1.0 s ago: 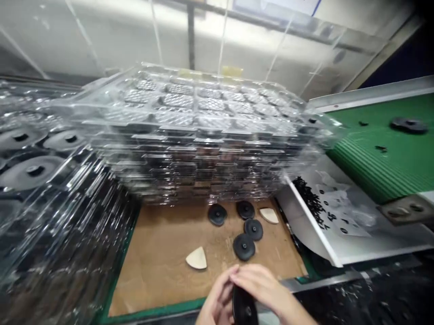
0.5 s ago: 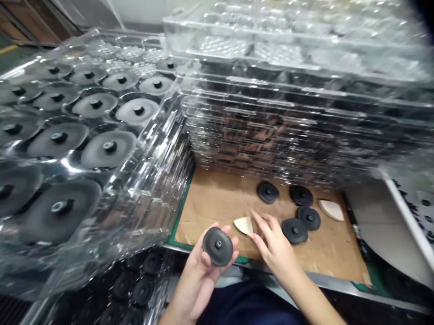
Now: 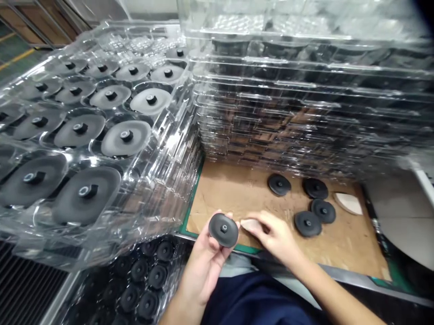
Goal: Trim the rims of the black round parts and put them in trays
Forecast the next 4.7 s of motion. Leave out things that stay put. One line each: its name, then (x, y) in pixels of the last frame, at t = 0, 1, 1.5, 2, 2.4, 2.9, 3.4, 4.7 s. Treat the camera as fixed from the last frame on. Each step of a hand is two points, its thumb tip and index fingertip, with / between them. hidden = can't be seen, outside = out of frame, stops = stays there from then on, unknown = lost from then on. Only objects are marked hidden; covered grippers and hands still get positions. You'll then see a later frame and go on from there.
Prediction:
black round part with center stud: (223, 230) (292, 250) (291, 250) (289, 251) (255, 227) (256, 223) (274, 239) (277, 233)
cream wedge-shaped sponge: (252, 226) (319, 271) (310, 243) (302, 218) (269, 229) (287, 213) (299, 257) (309, 257)
left hand: (215, 235)/(220, 212) (307, 269)/(284, 221) unknown
right hand: (249, 223)/(244, 220) (311, 272)/(292, 261) (329, 247)/(299, 247) (305, 223)/(284, 217) (266, 232)/(261, 224) (279, 221)/(269, 207) (294, 255)/(272, 239) (312, 254)/(293, 237)

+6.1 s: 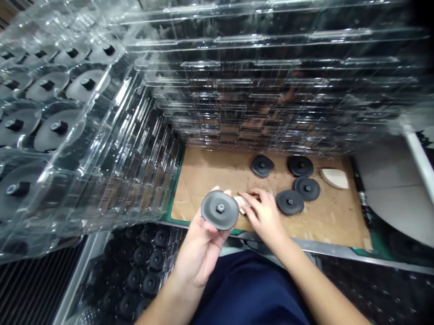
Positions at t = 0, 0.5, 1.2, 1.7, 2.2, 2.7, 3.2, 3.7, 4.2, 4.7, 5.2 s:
black round part with center stud: (220, 209) (216, 209) (222, 222) (235, 225) (226, 226) (229, 217) (225, 214) (216, 203) (222, 217) (223, 209) (223, 215)
cream wedge-shaped sponge: (241, 204) (247, 202) (249, 229) (255, 203) (259, 237) (260, 222) (258, 208) (259, 224) (240, 240) (267, 236) (266, 238)
left hand: (214, 221)/(216, 190) (214, 221)/(213, 192) (217, 230)/(223, 198) (226, 240)/(236, 202) (222, 239)/(228, 199) (238, 236)/(222, 192) (233, 242)/(212, 192) (212, 210)/(211, 190) (231, 219)/(223, 193) (220, 223)/(218, 190) (222, 225)/(220, 195)
right hand: (245, 204)/(241, 196) (249, 218)/(240, 203) (257, 229)/(240, 219) (265, 232)/(249, 225) (265, 234)/(247, 228) (265, 239)/(249, 225) (256, 240)/(240, 228) (265, 210)/(251, 211) (235, 227)/(220, 226) (266, 221)/(257, 224) (260, 233)/(249, 234)

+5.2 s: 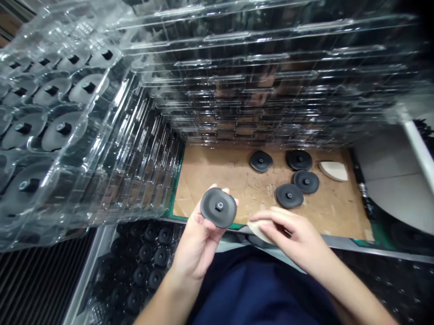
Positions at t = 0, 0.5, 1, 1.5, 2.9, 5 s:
black round part with center stud: (218, 208) (218, 210) (232, 225) hidden (242, 241) hidden
cream wedge-shaped sponge: (261, 229) (224, 232) (256, 224) hidden (235, 194) (235, 194)
left hand: (216, 216)/(216, 189) (231, 220)/(224, 193) (225, 242)/(229, 201) unknown
right hand: (256, 225)/(246, 226) (228, 223)/(209, 217) (258, 223)/(239, 220) (232, 233)/(205, 245) (251, 250)/(251, 259) unknown

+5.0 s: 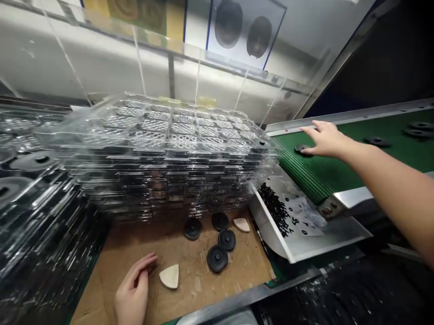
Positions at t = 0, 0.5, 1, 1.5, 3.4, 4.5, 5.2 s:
black round part with center stud: (304, 150) (293, 215) outside outside outside (137, 312) (165, 296)
cream wedge-shaped sponge: (170, 276) (170, 276) (170, 276) (153, 291) hidden outside (181, 299)
left hand: (148, 266)/(158, 262) (179, 276)/(189, 264) outside outside/(113, 301) outside/(165, 284) (146, 312)/(148, 282) (160, 317)/(163, 271)
right hand: (298, 135)/(304, 132) (288, 219)/(280, 189) unknown

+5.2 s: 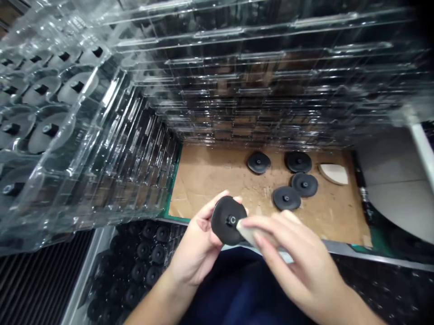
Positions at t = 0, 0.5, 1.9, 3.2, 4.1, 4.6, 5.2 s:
black round part with center stud: (229, 220) (234, 211) (210, 207) (227, 231) (213, 216) (233, 233) (237, 245)
cream wedge-shaped sponge: (250, 233) (247, 235) (244, 219) (247, 191) (210, 239) (249, 222) (261, 198)
left hand: (226, 241)/(225, 194) (239, 215)/(226, 188) (206, 212)/(206, 190) (215, 233)/(232, 203) (220, 229)/(215, 196) (217, 256)/(230, 203) (218, 259)/(243, 216)
right hand: (257, 240)/(239, 229) (260, 230)/(243, 215) (245, 215)/(237, 215) (246, 191)/(233, 184) (211, 233)/(196, 233) (255, 227)/(239, 220) (261, 205)/(246, 200)

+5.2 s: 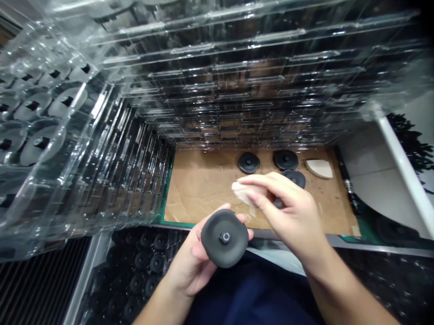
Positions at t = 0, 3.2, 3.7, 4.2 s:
black round part with center stud: (224, 238) (216, 248) (198, 232) hidden
cream wedge-shaped sponge: (247, 193) hidden (236, 208) (167, 230)
left hand: (204, 251)/(231, 212) (198, 255)/(225, 212) (176, 247)/(201, 206) unknown
right hand: (247, 200)/(233, 196) (215, 231)/(195, 236) (237, 206)/(227, 204) (193, 235)/(174, 237)

